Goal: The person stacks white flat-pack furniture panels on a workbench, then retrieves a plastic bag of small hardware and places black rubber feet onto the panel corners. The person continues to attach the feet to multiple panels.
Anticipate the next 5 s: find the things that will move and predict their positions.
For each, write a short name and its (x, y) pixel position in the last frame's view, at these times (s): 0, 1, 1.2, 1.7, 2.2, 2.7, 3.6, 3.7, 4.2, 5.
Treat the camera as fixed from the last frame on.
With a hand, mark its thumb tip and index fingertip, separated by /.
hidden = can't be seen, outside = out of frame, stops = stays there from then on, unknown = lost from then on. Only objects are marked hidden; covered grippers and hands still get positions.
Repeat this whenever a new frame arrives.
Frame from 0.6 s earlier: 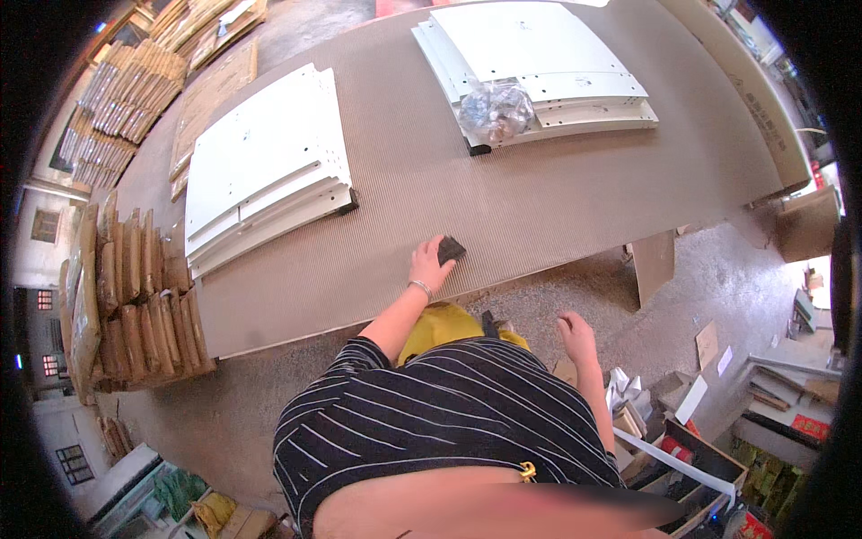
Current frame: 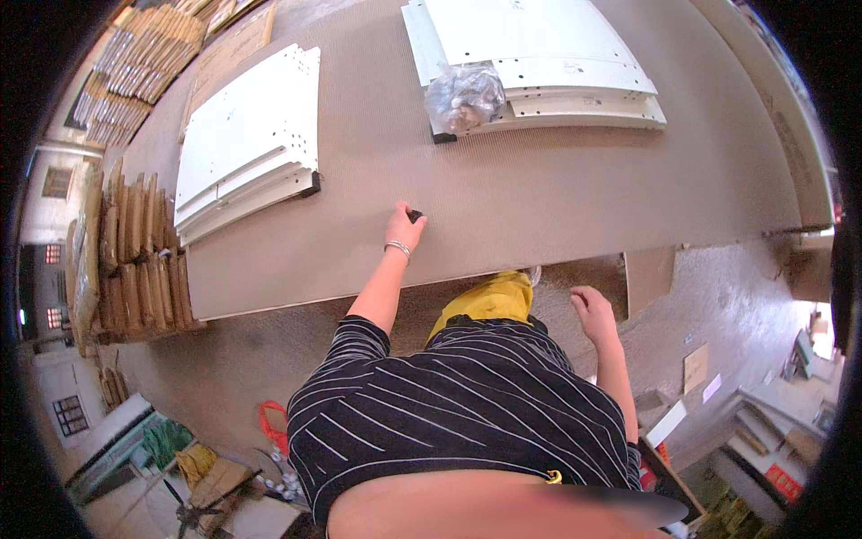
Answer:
stack of black corner protectors: (415, 216) (643, 189) (654, 194) (652, 183) (649, 191) (635, 184) (643, 190) stops
left hand: (425, 219)/(409, 211) (644, 195)/(636, 189) (655, 199)/(648, 192) (651, 189)/(642, 178) (647, 194)/(637, 188) (632, 203)/(629, 194) (611, 163)/(593, 157) stops
right hand: (574, 298)/(575, 290) (643, 186)/(630, 183) (654, 192)/(643, 188) (650, 181)/(639, 181) (648, 186)/(638, 187) (663, 137)/(657, 137) (659, 157)/(657, 144) (660, 156)/(658, 143) (658, 154)/(655, 143) (656, 149)/(659, 146)

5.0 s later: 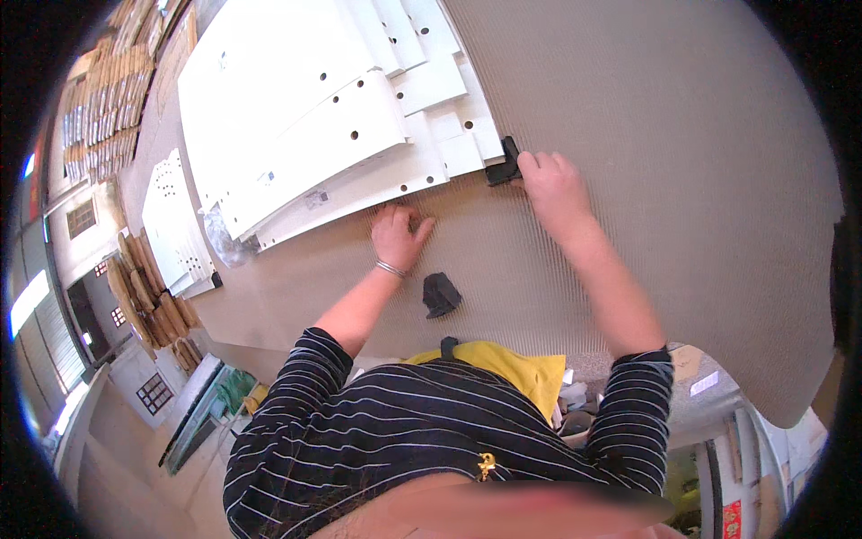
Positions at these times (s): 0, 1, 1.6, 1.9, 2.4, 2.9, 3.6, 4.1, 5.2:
stack of black corner protectors: (440, 294) (440, 294) (440, 294) (440, 294) (440, 294) (440, 294) (438, 292) (441, 293) (421, 302)
black corner protector: (504, 163) (496, 166) (495, 170) (495, 167) (492, 167) (490, 172) (468, 191) stops
left hand: (430, 222)/(411, 219) (433, 220)/(416, 217) (430, 217)/(415, 217) (429, 216)/(414, 216) (433, 216)/(417, 217) (434, 211)/(419, 211) (433, 270)/(419, 249) (445, 271)/(453, 267) (419, 294)/(422, 286)
right hand: (526, 179)/(532, 173) (522, 163)/(529, 162) (509, 162)/(521, 160) (506, 159)/(515, 153) (491, 168)/(517, 152) (490, 165)/(514, 144) (490, 268)/(494, 249) (457, 292)/(460, 263) (439, 134)/(399, 120)

